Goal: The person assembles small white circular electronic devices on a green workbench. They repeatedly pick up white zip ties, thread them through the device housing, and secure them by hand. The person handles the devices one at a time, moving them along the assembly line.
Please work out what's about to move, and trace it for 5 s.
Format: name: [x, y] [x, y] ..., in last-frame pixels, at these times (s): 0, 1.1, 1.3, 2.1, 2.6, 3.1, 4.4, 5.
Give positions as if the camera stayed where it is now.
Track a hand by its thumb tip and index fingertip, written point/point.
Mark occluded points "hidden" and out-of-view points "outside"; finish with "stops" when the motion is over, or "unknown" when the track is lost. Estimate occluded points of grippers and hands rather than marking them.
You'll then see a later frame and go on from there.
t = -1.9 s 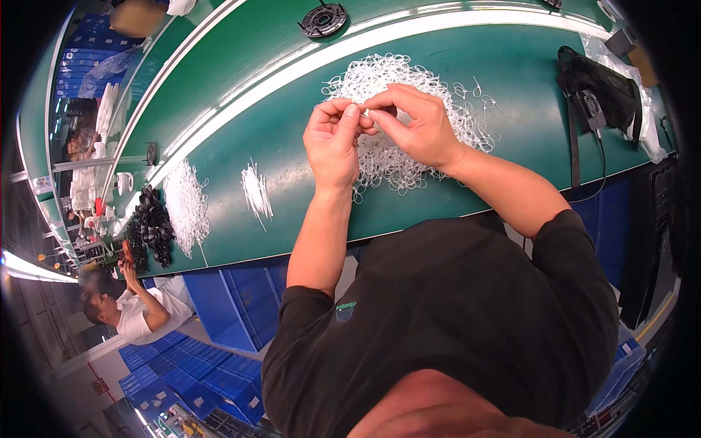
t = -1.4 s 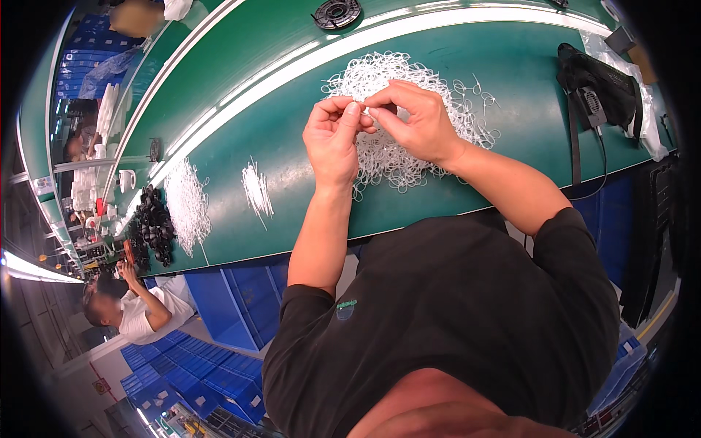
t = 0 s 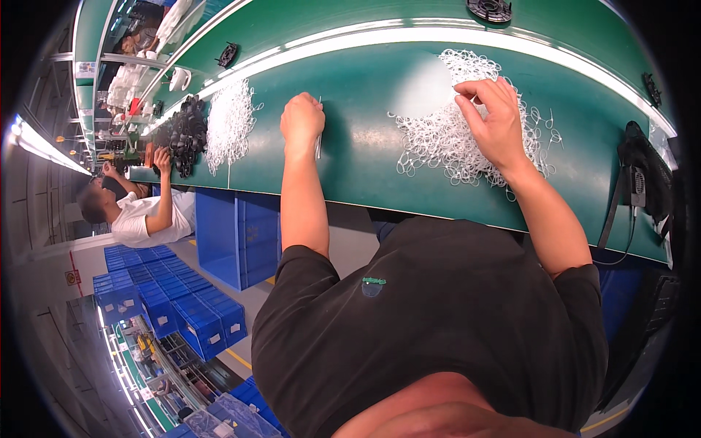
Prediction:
left hand: [318, 105]/[313, 108] [440, 87]/[439, 80] [453, 98]/[452, 92] [449, 95]/[449, 89] [450, 97]/[450, 90] [430, 95]/[427, 87] [439, 77]/[436, 68] [448, 91]/[446, 85]
right hand: [462, 99]/[462, 94] [466, 96]/[467, 85] [471, 93]/[474, 79] [462, 98]/[463, 89] [461, 98]/[468, 90] [461, 100]/[467, 92] [455, 107]/[460, 97] [467, 97]/[467, 88]

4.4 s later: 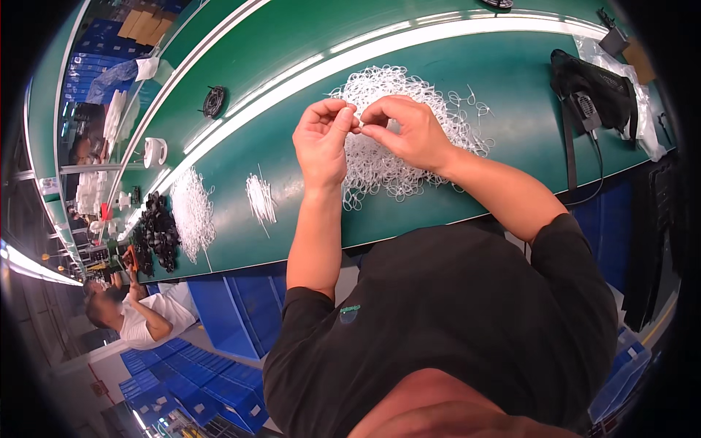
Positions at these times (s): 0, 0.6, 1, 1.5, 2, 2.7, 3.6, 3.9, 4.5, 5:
white zip tie: hidden hidden hidden hidden hidden [265, 184] [347, 120] [362, 118] [372, 117] [362, 118]
left hand: [346, 110]/[340, 102] [359, 118]/[357, 113] [351, 117]/[347, 112] [347, 125]/[345, 119] [345, 122]/[343, 114] [259, 178]/[256, 181] [324, 117]/[324, 111] [348, 110]/[347, 106] [371, 122]/[367, 119] [356, 119]/[351, 115]
right hand: [369, 132]/[371, 120] [378, 117]/[375, 109] [375, 120]/[372, 114] [362, 122]/[364, 116] [367, 118]/[365, 116] [379, 108]/[380, 103] [367, 133]/[367, 117] [377, 123]/[373, 115] [379, 112]/[381, 89] [372, 123]/[372, 116]

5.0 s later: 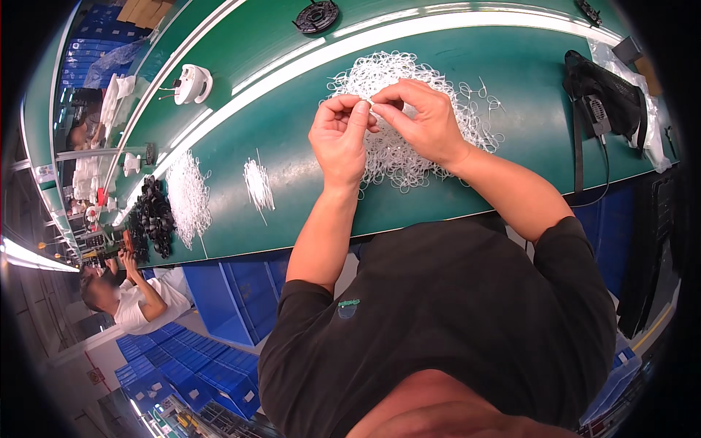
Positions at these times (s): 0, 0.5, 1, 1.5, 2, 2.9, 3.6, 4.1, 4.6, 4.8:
white zip tie: hidden hidden hidden [253, 161] [251, 163] [371, 106] [367, 107] [378, 101] hidden hidden
left hand: [362, 104]/[357, 100] [366, 105]/[361, 102] [358, 111]/[353, 107] [266, 167]/[262, 170] [258, 153]/[255, 155] [366, 112]/[364, 106] [362, 109]/[358, 105] [375, 110]/[374, 106] [264, 153]/[259, 156] [262, 165]/[259, 167]
right hand: [380, 110]/[380, 102] [381, 108]/[382, 103] [385, 106]/[382, 97] [383, 107]/[381, 99] [381, 110]/[379, 105] [384, 104]/[382, 86] [384, 109]/[374, 104] [383, 108]/[383, 95] [380, 113]/[379, 101] [381, 113]/[380, 104]

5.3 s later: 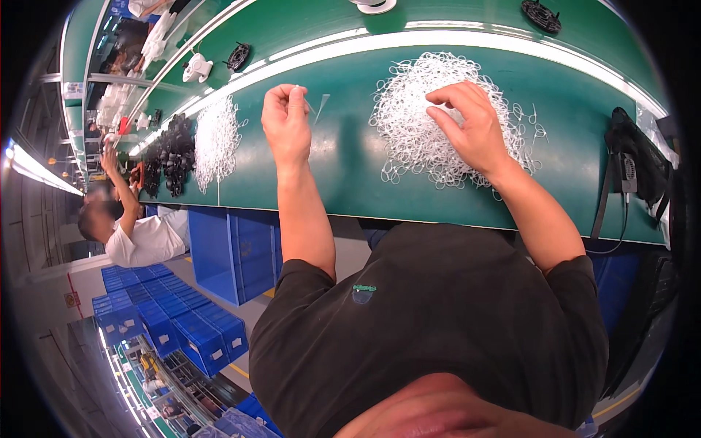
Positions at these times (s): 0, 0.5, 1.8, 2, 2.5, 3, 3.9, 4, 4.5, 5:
white zip tie: [307, 103] [413, 108] [428, 102] [428, 103] hidden hidden hidden hidden hidden hidden
white zip tie: [321, 108] [336, 105] [336, 105] [336, 105] hidden hidden [425, 90] [430, 89] [432, 96] [433, 100]
left hand: [298, 89]/[298, 93] [399, 94]/[398, 89] [423, 107]/[420, 102] [422, 106]/[421, 101] [373, 94]/[368, 88] [344, 98]/[337, 99] [408, 78]/[412, 76] [416, 84]/[418, 79] [419, 89]/[419, 85] [425, 94]/[424, 90]
right hand: [434, 111]/[435, 103] [425, 123]/[426, 110] [434, 108]/[438, 104] [433, 109]/[442, 103] [442, 101]/[447, 93] [441, 104]/[444, 96] [439, 106]/[440, 93] [445, 100]/[445, 89] stops

